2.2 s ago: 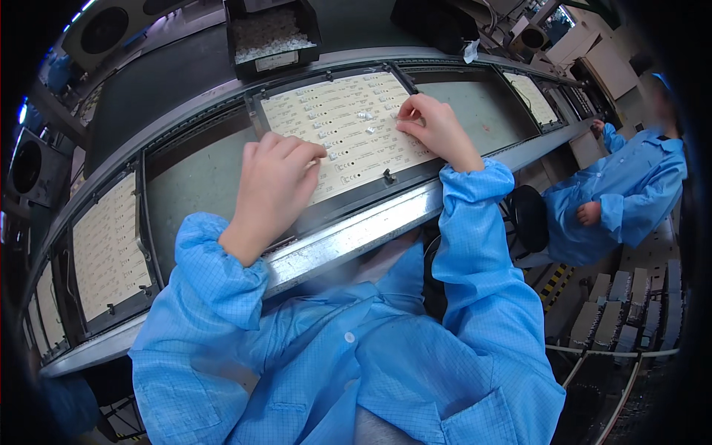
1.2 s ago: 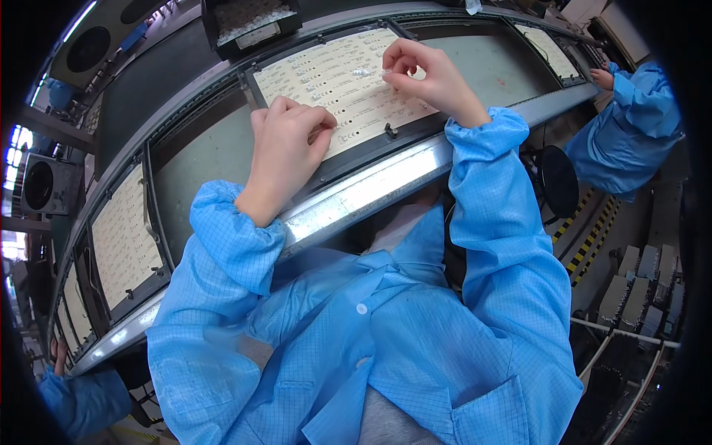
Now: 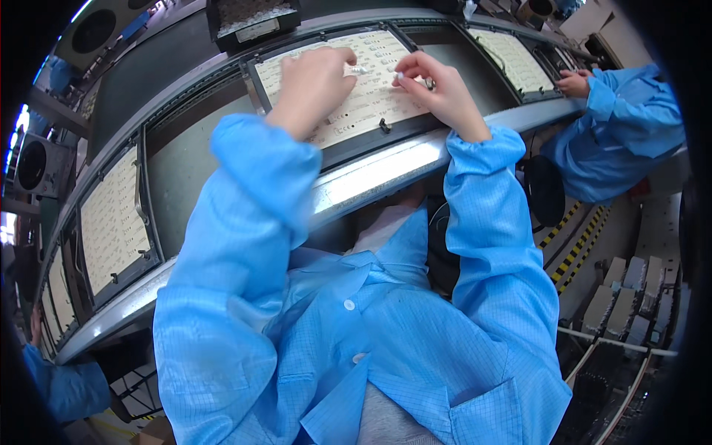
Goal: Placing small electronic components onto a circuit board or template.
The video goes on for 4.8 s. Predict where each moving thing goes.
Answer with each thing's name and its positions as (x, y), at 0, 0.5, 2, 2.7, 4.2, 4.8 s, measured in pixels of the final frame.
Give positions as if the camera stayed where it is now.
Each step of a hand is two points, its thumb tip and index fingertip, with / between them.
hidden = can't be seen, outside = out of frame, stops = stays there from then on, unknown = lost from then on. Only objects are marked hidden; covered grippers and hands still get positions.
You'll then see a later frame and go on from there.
small white connector: hidden hidden (381, 56) (418, 85) (422, 83) (423, 94)
left hand: (350, 81)/(349, 71) (358, 71)/(351, 70) (332, 132)/(336, 129) (336, 128)/(341, 129) (338, 129)/(342, 126) (348, 125)/(354, 107)
right hand: (400, 83)/(398, 74) (414, 89)/(411, 84) (378, 55)/(382, 48) (424, 79)/(417, 70) (428, 86)/(423, 76) (430, 94)/(422, 87)

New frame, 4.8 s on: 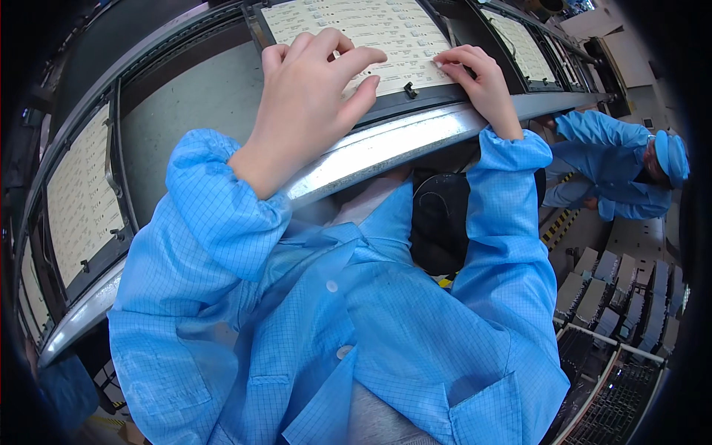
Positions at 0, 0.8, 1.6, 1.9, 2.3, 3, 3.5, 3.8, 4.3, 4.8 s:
small white connector: hidden hidden hidden outside (442, 47) (472, 80) (454, 78) (447, 76) (447, 76) hidden
left hand: (370, 84)/(377, 66) (308, 181)/(320, 167) (306, 198)/(318, 193) (302, 193)/(312, 188) (299, 191)/(313, 185) (310, 199)/(316, 191) (310, 201)/(306, 194) (308, 202)/(315, 195) (308, 202)/(315, 196) (78, 159)/(71, 137)
right hand: (446, 65)/(439, 57) outside outside outside (446, 52)/(439, 45) (475, 85)/(471, 74) (458, 80)/(454, 72) (452, 81)/(448, 74) (452, 80)/(448, 73) (470, 84)/(470, 78)

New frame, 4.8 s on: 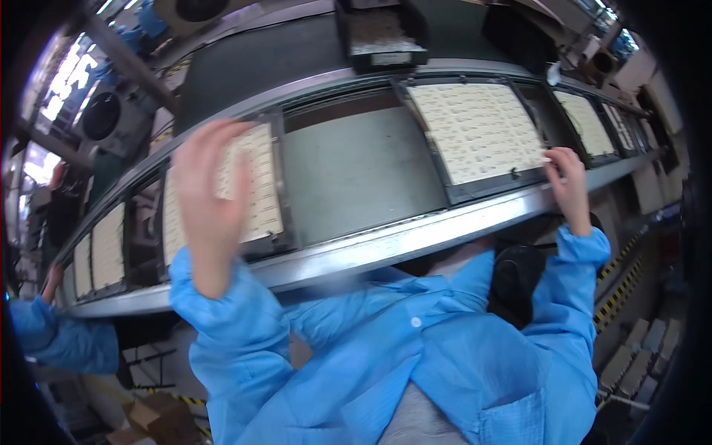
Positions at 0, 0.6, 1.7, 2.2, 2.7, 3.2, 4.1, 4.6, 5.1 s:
cream circuit board panel in black carrier frame: (231, 191) (231, 183) (402, 153) stops
handful of small white connectors: hidden hidden hidden hidden (336, 39) (394, 117) (387, 129) stops
small white connector: hidden hidden hidden hidden hidden hidden (365, 122) (362, 108) (352, 106)
small white connector: hidden hidden hidden hidden hidden hidden (405, 107) (424, 80) (423, 93)
left hand: (245, 167)/(242, 145) (162, 229)/(149, 236) (318, 176)/(299, 143) (352, 55)/(335, 49) (357, 43)/(338, 41) (397, 116)/(377, 116) (361, 120)/(364, 116) (352, 108)/(353, 103) (344, 106)/(348, 100)
right hand: (546, 162)/(547, 156) (418, 105)/(421, 103) (407, 107)/(412, 105) (409, 100)/(412, 102) (432, 95)/(433, 99) (415, 85)/(414, 84) (413, 110)/(408, 109) (426, 79)/(420, 77) (426, 92)/(421, 89)

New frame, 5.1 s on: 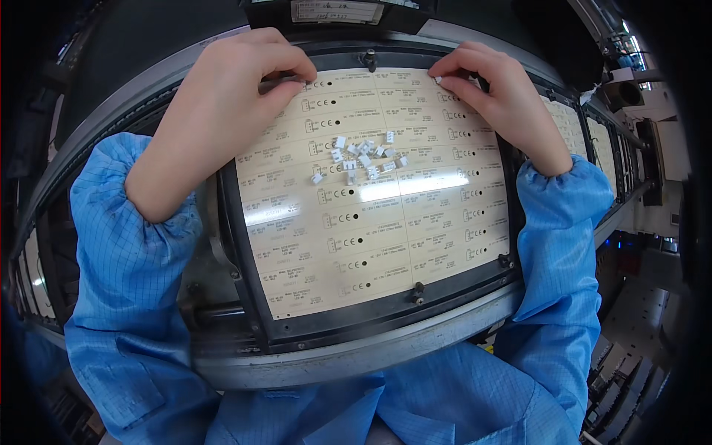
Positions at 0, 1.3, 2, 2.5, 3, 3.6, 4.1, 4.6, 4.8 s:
small white connector: hidden (430, 88) (450, 72) (443, 88) (444, 90) hidden hidden hidden hidden
small white connector: (317, 177) (317, 177) (317, 177) (309, 145) (303, 99) (308, 92) (310, 97) (312, 97) hidden
small white connector: (403, 161) (403, 161) (403, 161) (403, 161) (403, 161) (415, 151) (441, 109) (452, 102) (459, 93)
left hand: (293, 81)/(303, 70) (287, 79)/(293, 71) (297, 82)/(301, 75) (302, 157)/(298, 142) (294, 98)/(298, 86) (303, 94)/(313, 81) (295, 97)/(305, 86) (312, 103)/(323, 92) (327, 130)/(343, 118)
right hand: (445, 81)/(437, 72) (442, 91)/(429, 86) (453, 73)/(445, 69) (451, 90)/(444, 80) (452, 89)/(445, 79) (412, 151)/(414, 136) (442, 110)/(435, 102) (452, 101)/(438, 91) (462, 90)/(451, 80)

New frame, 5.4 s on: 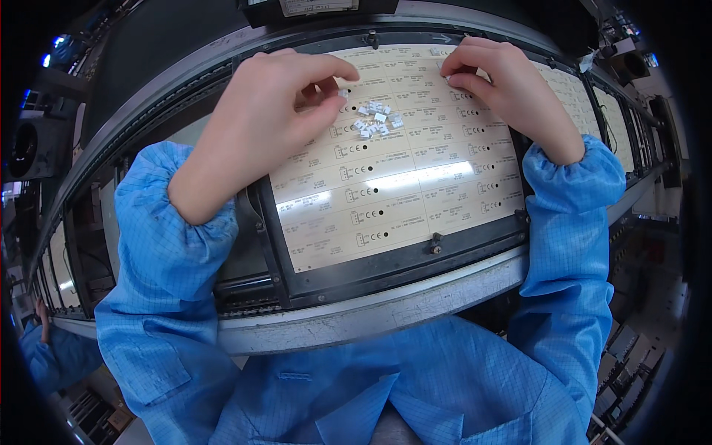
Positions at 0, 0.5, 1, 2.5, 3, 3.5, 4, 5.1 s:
small white connector: (343, 93) (324, 92) (322, 95) hidden hidden hidden hidden hidden
small white connector: hidden (394, 116) (399, 108) (442, 85) hidden hidden hidden hidden
small white connector: hidden hidden hidden (383, 106) (384, 105) (418, 80) (448, 85) hidden
left hand: (337, 98)/(345, 85) (316, 93)/(324, 78) (310, 97)/(319, 88) (350, 97)/(350, 86) (317, 111)/(323, 99) (315, 107)/(325, 98) (334, 120)/(346, 103) (335, 121)/(337, 112)
right hand: (452, 79)/(448, 70) (402, 117)/(394, 104) (406, 105)/(402, 95) (448, 93)/(445, 80) (391, 106)/(389, 91) (426, 85)/(420, 71) (455, 87)/(446, 73) (453, 98)/(444, 81)

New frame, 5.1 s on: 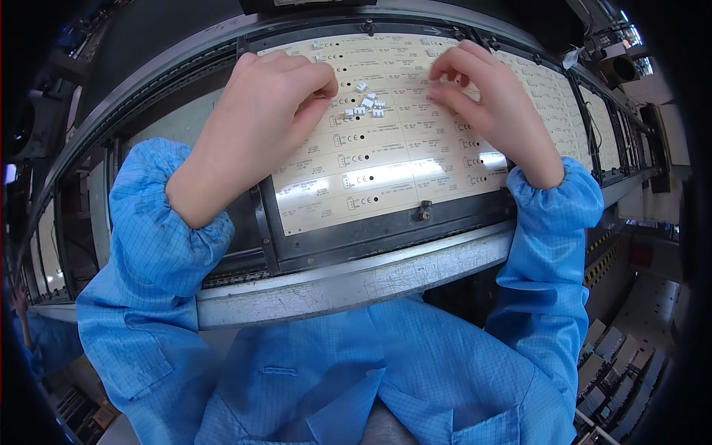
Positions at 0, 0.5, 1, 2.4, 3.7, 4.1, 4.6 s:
small white connector: (362, 86) (368, 90) (407, 76) hidden hidden hidden hidden
small white connector: hidden hidden hidden (372, 104) (415, 69) (476, 85) (463, 117)
left hand: (323, 100)/(325, 92) (319, 104)/(324, 98) (324, 107)/(327, 100) (322, 125)/(324, 117) (320, 123)/(328, 118) (344, 115)/(348, 101) (333, 126)/(343, 113)
right hand: (436, 84)/(428, 69) (371, 89)/(368, 78) (410, 80)/(409, 68) (390, 103)/(389, 88) (422, 72)/(412, 60) (469, 95)/(468, 78) (472, 122)/(466, 112)

